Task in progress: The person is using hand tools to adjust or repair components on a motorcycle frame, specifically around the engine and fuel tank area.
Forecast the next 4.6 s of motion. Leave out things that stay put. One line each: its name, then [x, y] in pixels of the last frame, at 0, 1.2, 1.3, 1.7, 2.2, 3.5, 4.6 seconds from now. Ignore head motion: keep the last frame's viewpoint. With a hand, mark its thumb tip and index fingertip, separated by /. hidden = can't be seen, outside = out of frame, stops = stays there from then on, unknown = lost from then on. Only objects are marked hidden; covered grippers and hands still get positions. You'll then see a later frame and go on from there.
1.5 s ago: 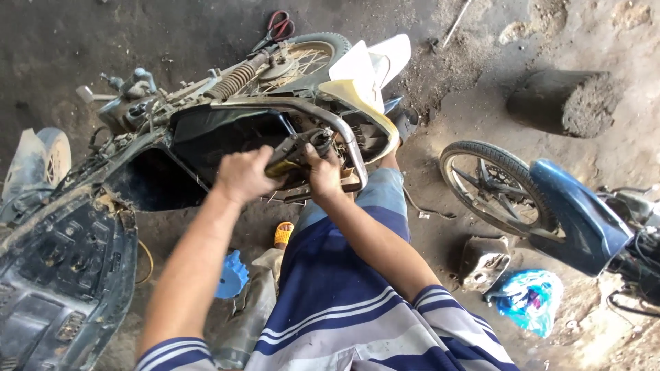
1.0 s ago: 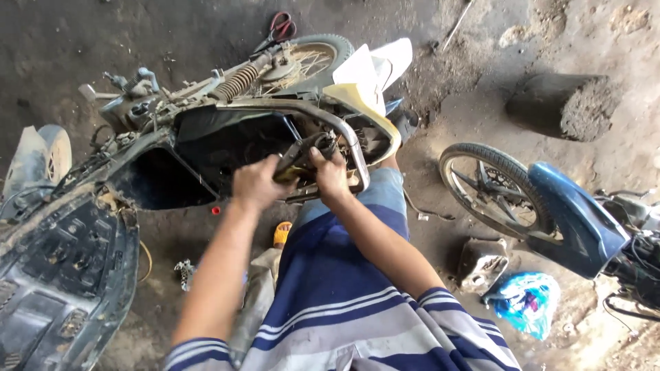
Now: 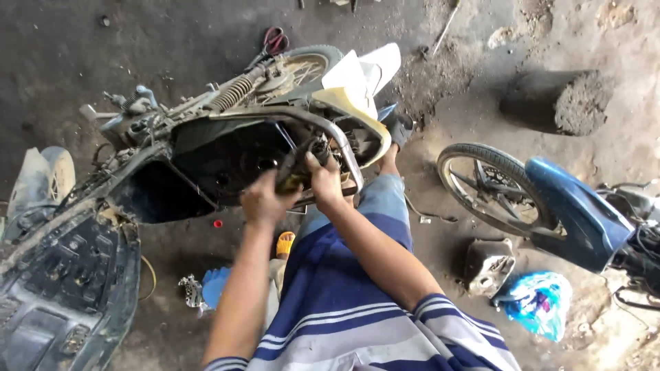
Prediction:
locking pliers with yellow handle: [294, 168] [323, 184] [324, 183] [329, 186] [324, 205] [277, 153] [273, 146]
left hand: [300, 190]/[280, 176] [333, 199]/[332, 198] [339, 197]/[338, 202] [335, 197]/[339, 201] [325, 228]/[319, 230] [244, 159]/[277, 125] [248, 138]/[256, 123]
right hand: [306, 151]/[309, 150] [325, 163]/[330, 167] [328, 162]/[332, 168] [325, 227]/[347, 186] [335, 207]/[337, 193] [309, 147]/[308, 145] [308, 146]/[306, 144]

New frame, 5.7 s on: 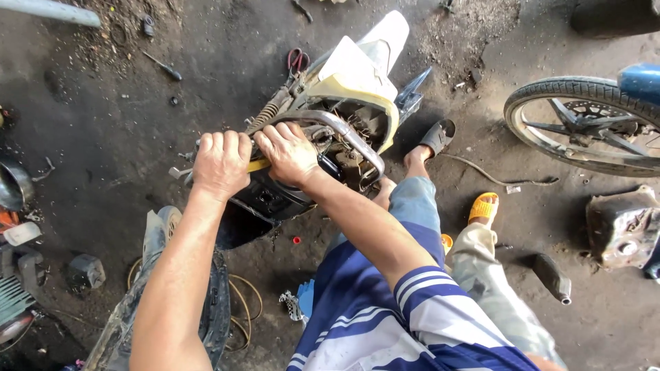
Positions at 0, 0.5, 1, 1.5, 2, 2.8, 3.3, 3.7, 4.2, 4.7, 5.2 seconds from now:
locking pliers with yellow handle: [257, 156] [255, 155] [312, 177] [261, 153] [357, 171] [352, 171] [303, 203] [286, 172] [282, 142] [283, 147] [307, 170]
left hand: [237, 151]/[240, 132] [249, 173]/[243, 145] [317, 196]/[304, 190] [258, 166]/[253, 156] [374, 185]/[367, 180] [364, 191]/[352, 191] [334, 220]/[311, 203] [274, 196]/[265, 154] [258, 148]/[274, 111] [263, 143]/[268, 125] [293, 189]/[288, 172]
right hand: [266, 153]/[259, 137] [263, 150]/[262, 145] [296, 183]/[299, 183] [266, 153]/[255, 141] [390, 188]/[399, 176] [376, 187]/[376, 192] [321, 243]/[324, 225] [315, 156]/[313, 152] [320, 140]/[315, 142] [322, 140]/[317, 145] [322, 159]/[318, 163]

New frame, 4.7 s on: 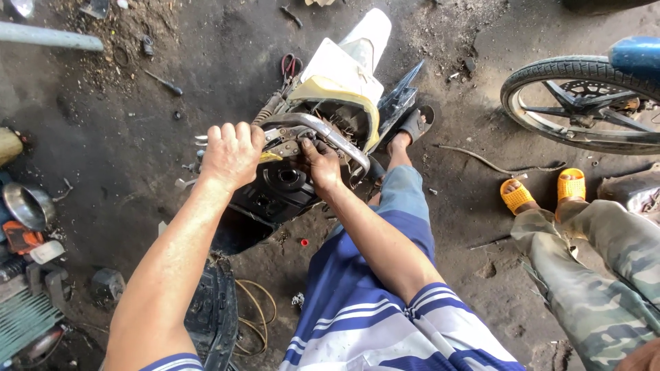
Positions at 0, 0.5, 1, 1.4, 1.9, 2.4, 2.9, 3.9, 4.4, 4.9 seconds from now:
locking pliers with yellow handle: [268, 147] [294, 169] [286, 169] [271, 150] [286, 161] [271, 155] [316, 172] [274, 161] [270, 156] [263, 154]
left hand: [248, 145]/[250, 127] [281, 188]/[274, 171] [278, 194]/[265, 158] [253, 162]/[260, 123] [270, 171]/[263, 154] [257, 164]/[252, 129] [302, 188]/[295, 176] [270, 187]/[259, 139] [259, 176]/[254, 133] [227, 165]/[235, 126]
right hand: [306, 139]/[303, 143] [308, 156]/[306, 161] [300, 155]/[303, 152] [295, 146]/[297, 146] [302, 149]/[304, 150] [297, 146]/[299, 147] [319, 148]/[315, 154] [302, 150]/[301, 152] [298, 150]/[296, 153] [296, 147]/[296, 149]

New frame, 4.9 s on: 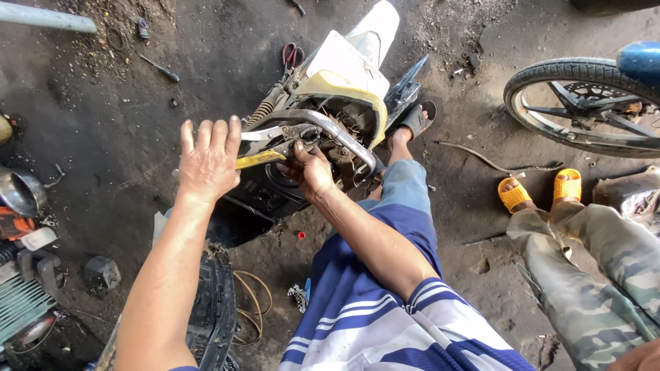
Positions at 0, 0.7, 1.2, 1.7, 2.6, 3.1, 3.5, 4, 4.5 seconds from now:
locking pliers with yellow handle: [263, 147] [301, 176] [266, 147] [268, 156] [267, 155] [280, 168] [263, 149] [266, 157] [290, 170]
left hand: [226, 158]/[236, 118] [308, 206]/[271, 179] [238, 174]/[240, 120] [240, 174]/[240, 143] [244, 178]/[242, 141] [270, 193]/[249, 156] [234, 172]/[239, 123] [240, 176]/[240, 142] [283, 204]/[258, 166]
right hand: [297, 141]/[297, 143] [314, 145]/[315, 144] [303, 136]/[304, 135] [301, 140]/[302, 139] [296, 143]/[299, 144] [305, 145]/[309, 139] [301, 141]/[304, 138] [301, 144]/[305, 137] [303, 146]/[308, 137]

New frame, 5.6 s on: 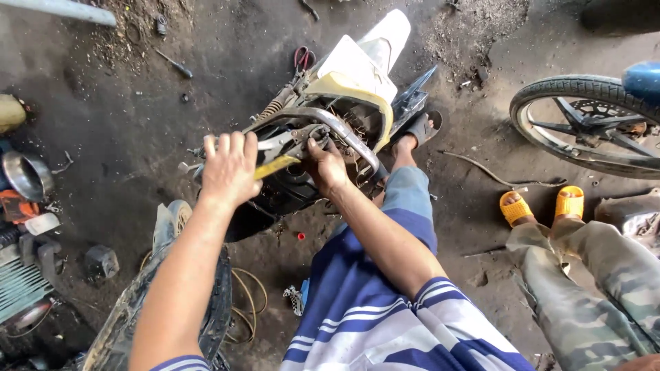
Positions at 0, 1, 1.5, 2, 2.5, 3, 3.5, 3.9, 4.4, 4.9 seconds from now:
locking pliers with yellow handle: [274, 154] [273, 150] [325, 174] [276, 155] [272, 145] [322, 176] [274, 149] [318, 175] [274, 146] [320, 182]
left hand: [254, 182]/[250, 134] [251, 177]/[251, 132] [349, 210]/[314, 192] [258, 185]/[251, 141] [243, 164]/[250, 125] [343, 208]/[301, 187] [247, 169]/[251, 130] [328, 209]/[290, 184] [247, 165]/[251, 128] [312, 217]/[281, 177]
right hand: [310, 139]/[310, 135] [307, 133]/[308, 133] [321, 143]/[326, 140] [310, 142]/[312, 143] [309, 135]/[310, 136] [324, 143]/[329, 141] [311, 137]/[311, 139] [319, 140]/[325, 142] [312, 136]/[311, 138] [322, 144]/[323, 141]

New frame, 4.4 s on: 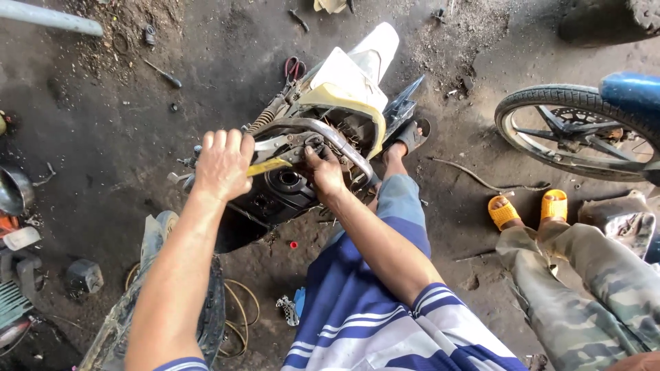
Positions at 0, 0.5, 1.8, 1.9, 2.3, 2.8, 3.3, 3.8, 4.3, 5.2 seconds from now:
locking pliers with yellow handle: [269, 155] [315, 189] [271, 160] [269, 159] [308, 175] [272, 159] [270, 158] [317, 180] [274, 160] [277, 164]
left hand: [242, 173]/[246, 137] [308, 224]/[276, 185] [245, 177]/[254, 137] [239, 167]/[249, 132] [299, 197]/[289, 187] [245, 177]/[254, 134] [243, 176]/[252, 134] [323, 207]/[299, 189] [251, 183]/[255, 142] [277, 188]/[258, 149]
right hand: [307, 144]/[306, 146] [316, 152]/[318, 149] [307, 150]/[309, 149] [307, 149]/[310, 147] [316, 149]/[318, 146] [307, 145]/[306, 145] [306, 147]/[306, 145] [320, 150]/[323, 147] [309, 149]/[309, 150] [307, 147]/[306, 145]

